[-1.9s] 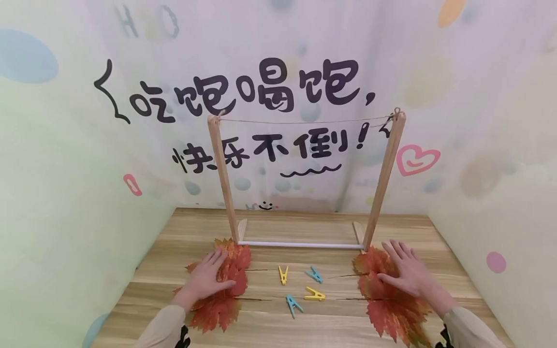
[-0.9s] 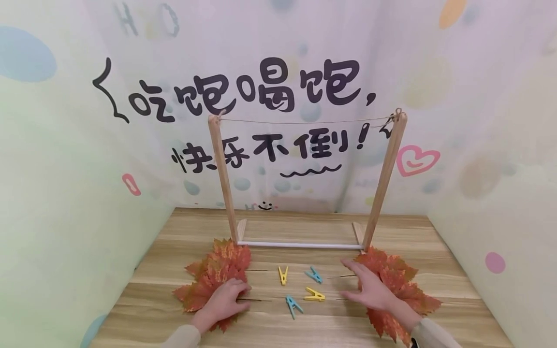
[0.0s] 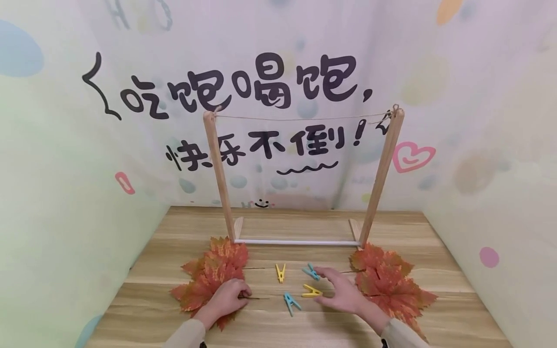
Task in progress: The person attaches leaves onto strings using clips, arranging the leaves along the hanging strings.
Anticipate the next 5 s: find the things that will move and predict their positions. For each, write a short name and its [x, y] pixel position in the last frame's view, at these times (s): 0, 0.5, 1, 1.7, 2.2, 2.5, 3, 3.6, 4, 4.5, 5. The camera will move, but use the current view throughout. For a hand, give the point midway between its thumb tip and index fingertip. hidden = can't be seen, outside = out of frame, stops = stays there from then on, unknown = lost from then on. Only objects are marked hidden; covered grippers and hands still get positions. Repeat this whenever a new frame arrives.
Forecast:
red-orange maple leaf: [204, 298] [204, 298] [205, 300] [210, 287] [214, 267] [221, 259] [228, 248] [235, 227] [240, 220] [246, 211] [250, 199]
yellow clothespin: [312, 291] [312, 291] [312, 291] [312, 291] [310, 291] [309, 290] [309, 289] [309, 279] [309, 267] [315, 241] [314, 230]
left hand: [249, 297] [250, 297] [247, 285] [240, 259] [237, 238] [236, 225] [238, 218] [237, 197] [242, 189] [247, 178] [250, 162]
right hand: [313, 282] [312, 284] [309, 286] [302, 289] [302, 289] [301, 292] [302, 291] [302, 281] [303, 266] [310, 244] [310, 228]

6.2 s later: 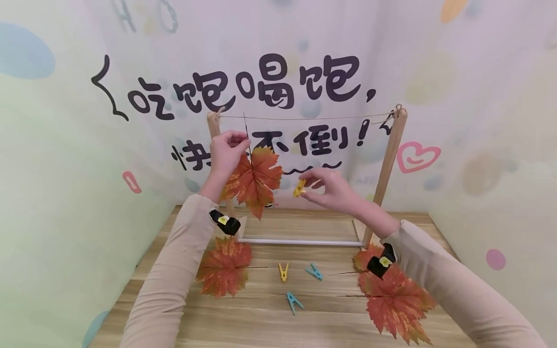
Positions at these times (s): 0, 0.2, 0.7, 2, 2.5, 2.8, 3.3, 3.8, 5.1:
yellow clothespin: [299, 188] [297, 172] [277, 148] [254, 115] stops
right hand: [299, 188] [297, 171] [279, 144] [258, 111] [256, 109] [255, 109] [254, 108] [255, 107] [282, 126]

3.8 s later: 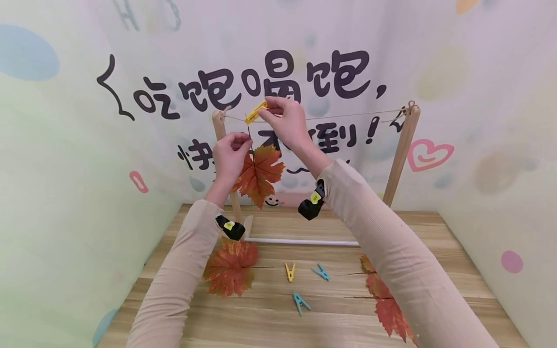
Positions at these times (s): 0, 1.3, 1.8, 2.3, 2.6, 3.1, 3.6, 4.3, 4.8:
left hand: [250, 138] [245, 143] [247, 156] [242, 174] [245, 187] [251, 214] [255, 238] [261, 258] [267, 266]
right hand: [260, 106] [288, 125] [306, 154] [321, 191] [326, 208] [329, 227] [324, 243] [319, 259] [318, 262]

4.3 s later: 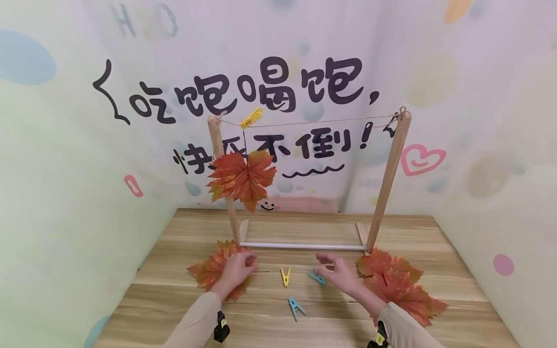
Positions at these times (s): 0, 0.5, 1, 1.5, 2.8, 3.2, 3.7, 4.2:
red-orange maple leaf: [220, 268] [220, 268] [220, 268] [229, 277] [234, 281] [235, 281] [240, 279] [251, 275]
blue clothespin: [317, 277] [317, 277] [317, 277] [317, 277] [314, 273] [313, 274] [313, 271] [310, 264]
left hand: [256, 262] [262, 269] [259, 271] [263, 263] [259, 252] [260, 253] [260, 247] [264, 243]
right hand: [314, 262] [313, 265] [311, 267] [310, 266] [310, 271] [306, 273] [307, 269] [305, 263]

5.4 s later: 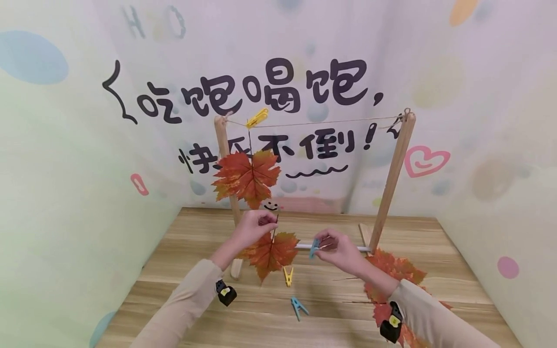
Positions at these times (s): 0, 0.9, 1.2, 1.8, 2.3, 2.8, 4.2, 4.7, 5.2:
red-orange maple leaf: [271, 252] [284, 229] [286, 221] [285, 210] [284, 203] [282, 188] [285, 184] stops
blue clothespin: [314, 248] [320, 230] [322, 224] [323, 221] [323, 220] [322, 222] [315, 163] [313, 135] [304, 117]
left hand: [277, 224] [288, 201] [288, 194] [287, 181] [286, 173] [280, 152] [283, 145] stops
right hand: [313, 246] [321, 228] [322, 224] [324, 220] [323, 219] [322, 220] [319, 160] [318, 132] [311, 115]

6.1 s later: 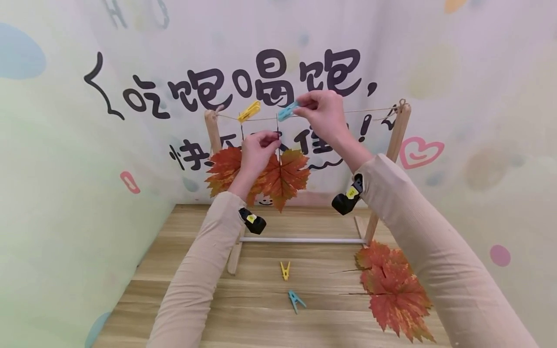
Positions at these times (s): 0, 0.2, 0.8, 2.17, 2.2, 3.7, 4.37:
left hand: [280, 139] [280, 137] [279, 137] [273, 142] [273, 143] [283, 196] [283, 229]
right hand: [293, 106] [292, 108] [289, 107] [306, 121] [307, 123] [340, 210] [349, 252]

